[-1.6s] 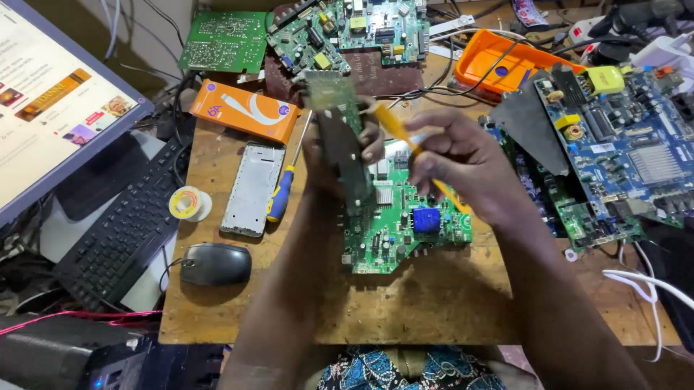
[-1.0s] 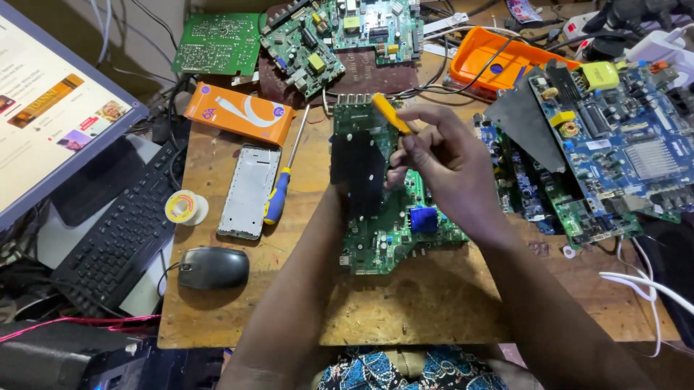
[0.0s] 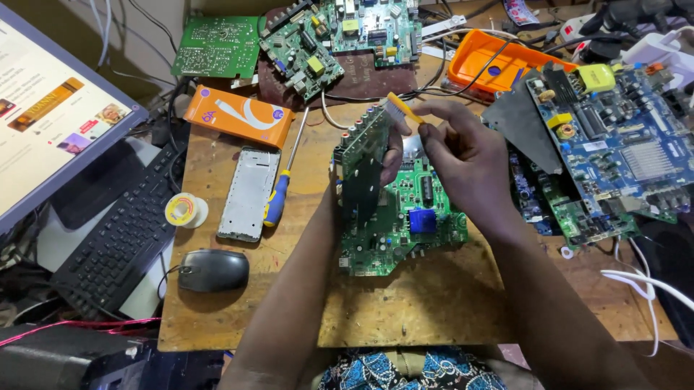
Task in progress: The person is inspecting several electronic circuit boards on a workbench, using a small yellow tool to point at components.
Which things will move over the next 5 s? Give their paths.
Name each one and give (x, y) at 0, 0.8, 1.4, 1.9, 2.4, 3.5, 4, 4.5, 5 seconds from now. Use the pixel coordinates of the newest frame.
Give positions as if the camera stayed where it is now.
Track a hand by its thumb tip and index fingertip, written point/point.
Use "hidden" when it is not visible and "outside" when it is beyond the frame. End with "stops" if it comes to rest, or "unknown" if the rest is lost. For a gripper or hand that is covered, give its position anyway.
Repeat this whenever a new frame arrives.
yellow toothbrush: (419, 121) (426, 121) (420, 121) (406, 139) (392, 159) (393, 161) (399, 147) (411, 138) (404, 145)
green circuit board with black backing plate: (362, 163) (368, 173) (364, 172) (355, 168) (347, 161) (343, 158) stops
left hand: (373, 139)/(400, 161) (393, 133)/(413, 138) (383, 127)/(409, 136) (355, 139)/(390, 146) (352, 134)/(382, 136) (354, 127)/(381, 140) (356, 123)/(385, 128) (354, 124)/(383, 122) (350, 117)/(378, 108)
right hand: (428, 132)/(418, 112) (429, 129)/(424, 107) (424, 133)/(418, 108) (409, 150)/(402, 128) (386, 163)/(376, 141) (390, 167)/(381, 146) (395, 158)/(383, 134) (413, 146)/(401, 125) (402, 154)/(391, 130)

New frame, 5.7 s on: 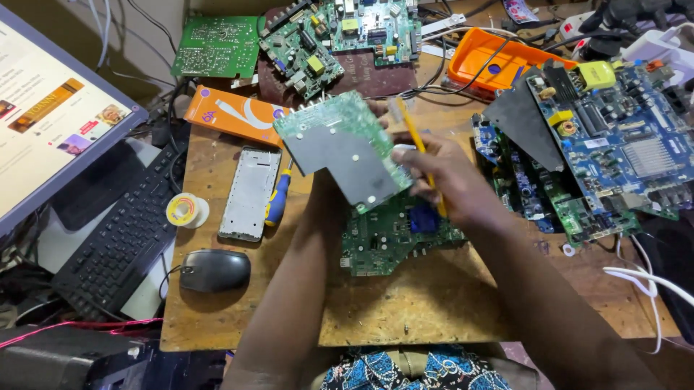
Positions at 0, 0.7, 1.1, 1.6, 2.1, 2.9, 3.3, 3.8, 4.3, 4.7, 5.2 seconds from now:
yellow toothbrush: (423, 155) (425, 127) (415, 145) (410, 161) (460, 130) (444, 138) (440, 146) (482, 129) (440, 139) (434, 88) (424, 45)
green circuit board with black backing plate: (344, 149) (364, 108) (368, 113) (362, 115) (385, 128) (413, 216) (388, 202) (392, 118) (388, 207) (386, 214) (386, 214)
left hand: (342, 114)/(368, 99) (330, 99)/(347, 92) (325, 97)/(344, 91) (312, 97)/(337, 96) (342, 101)/(370, 96) (341, 106)/(361, 106) (348, 110)/(366, 107) (322, 98)/(345, 101) (392, 140)/(401, 113) (345, 113)/(356, 109) (339, 115)/(351, 111)
right hand: (393, 153)/(392, 137) (422, 131)/(416, 113) (420, 159)/(405, 145) (414, 172)/(391, 160) (447, 103)/(438, 90) (417, 144)/(411, 136) (416, 141)/(407, 135) (428, 143)/(440, 112) (421, 139)/(410, 131) (415, 81)/(418, 61) (401, 22)/(404, 32)

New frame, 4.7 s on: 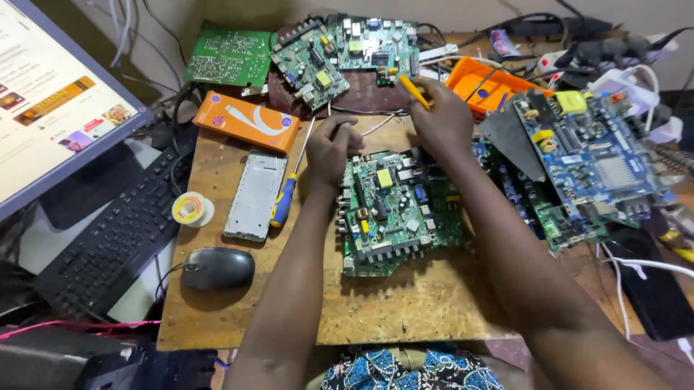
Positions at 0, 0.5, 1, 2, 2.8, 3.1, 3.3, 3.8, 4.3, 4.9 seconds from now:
yellow toothbrush: (426, 106) (417, 69) (440, 158) (440, 154) (438, 153) (432, 165) (430, 162) (417, 165) (448, 165) (451, 172)
small green L-shaped circuit board: (375, 47) (363, 45) (359, 134) (381, 161) (388, 155) (388, 156) (387, 155) (391, 157) stops
left hand: (346, 125)/(356, 122) (340, 127)/(350, 124) (312, 109)/(336, 96) (361, 137)/(355, 127) (362, 131)/(360, 125) (364, 136)/(362, 129) stops
right hand: (411, 99)/(412, 82) (397, 48)/(400, 57) (408, 142)/(410, 137) (443, 168)/(428, 136) (444, 163)/(435, 145) (442, 176)/(431, 161) (440, 174)/(433, 167) (416, 173)/(412, 161) (455, 169)/(446, 158) (463, 181)/(452, 172)

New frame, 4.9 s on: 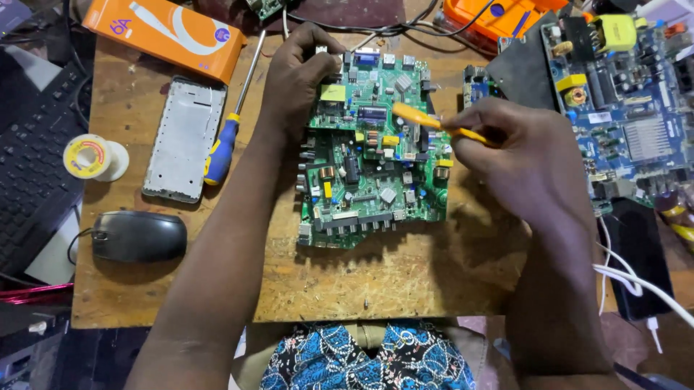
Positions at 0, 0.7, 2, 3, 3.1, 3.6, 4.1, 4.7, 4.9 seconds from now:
yellow toothbrush: (447, 127) (440, 118) (412, 101) (406, 102) (408, 101) (398, 115) (401, 125) (390, 159) (395, 149)
small green L-shaped circuit board: (371, 102) (371, 103) (373, 105) (382, 113) stops
left hand: (338, 63)/(337, 57) (338, 64)/(338, 58) (343, 64)/(342, 63) (354, 88)/(356, 60) (352, 89)/(358, 60) (340, 65)/(363, 71) (328, 52)/(349, 66) stops
right hand: (460, 141)/(448, 126) (451, 135)/(438, 119) (420, 122)/(412, 89) (417, 116)/(402, 95) (415, 120)/(405, 90) (411, 132)/(394, 108) (414, 139)/(394, 120) (398, 168)/(375, 158) (405, 163)/(383, 143)

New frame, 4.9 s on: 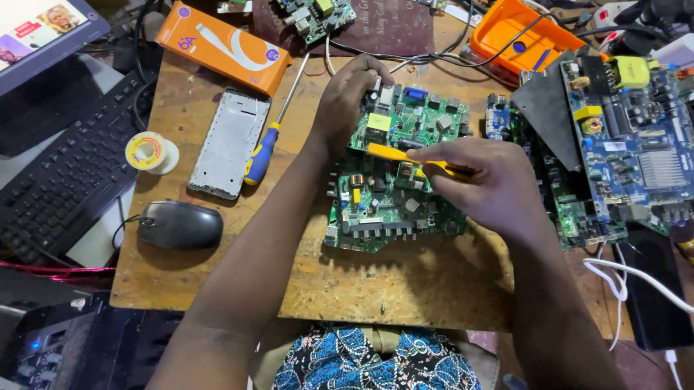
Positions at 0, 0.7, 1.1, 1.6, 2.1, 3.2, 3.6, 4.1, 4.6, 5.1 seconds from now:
yellow toothbrush: (423, 160) (421, 160) (462, 114) (501, 94) (455, 102) (360, 112) (382, 85) (393, 72) (391, 70) (415, 45)
small green L-shaped circuit board: (410, 130) (401, 137) (402, 147) (406, 141) (326, 48) (309, 54) (317, 57) (336, 61) (344, 61) (349, 74)
left hand: (371, 74)/(387, 87) (375, 79)/(386, 91) (374, 84)/(383, 100) (393, 120)/(398, 96) (337, 73)/(372, 65) (335, 55)/(363, 32) (338, 41)/(362, 16) (337, 43)/(367, 22) (343, 53)/(374, 33) (318, 111)/(346, 90)
right hand: (431, 174)/(413, 154) (430, 172)/(413, 151) (458, 122)/(458, 101) (483, 112)/(471, 89) (464, 125)/(453, 99) (368, 113)/(359, 107) (381, 102)/(375, 76) (400, 92)/(391, 62) (395, 93)/(387, 60) (425, 66)/(414, 31)

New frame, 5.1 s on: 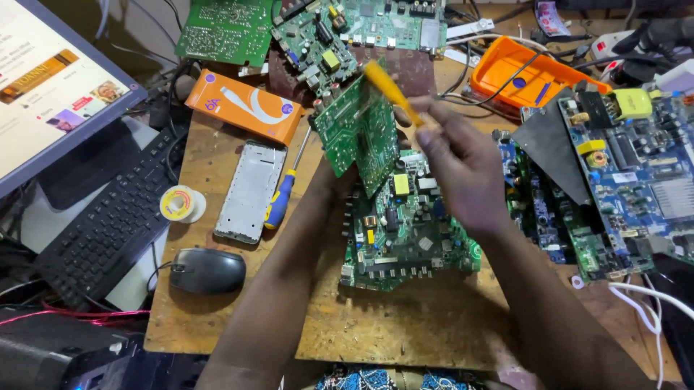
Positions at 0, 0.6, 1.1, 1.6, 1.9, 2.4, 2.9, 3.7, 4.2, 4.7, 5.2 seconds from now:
yellow toothbrush: (411, 113) (416, 112) (381, 153) (423, 108) (402, 128) (417, 115) (398, 136) (453, 91) (473, 82) (437, 122) (433, 128)
small green L-shaped circuit board: (357, 128) (361, 127) (360, 122) (362, 127) (359, 124) (359, 126) (360, 126) (366, 116) (406, 117) (364, 128) (366, 141)
left hand: (329, 163)/(355, 141) (324, 175)/(351, 153) (325, 180)/(352, 158) (326, 186)/(355, 164) (328, 190)/(356, 168) (329, 191)/(359, 169) (341, 147)/(376, 125) (359, 106)/(362, 74) (356, 107)/(358, 96) (340, 111)/(348, 87) (346, 113)/(356, 95)
right hand: (422, 131)/(409, 101) (426, 129)/(413, 97) (393, 168)/(379, 139) (434, 125)/(424, 95) (418, 143)/(400, 114) (431, 132)/(418, 103) (416, 149)/(399, 123) (453, 112)/(442, 90) (473, 101)/(464, 84) (448, 139)/(435, 115) (439, 137)/(428, 122)

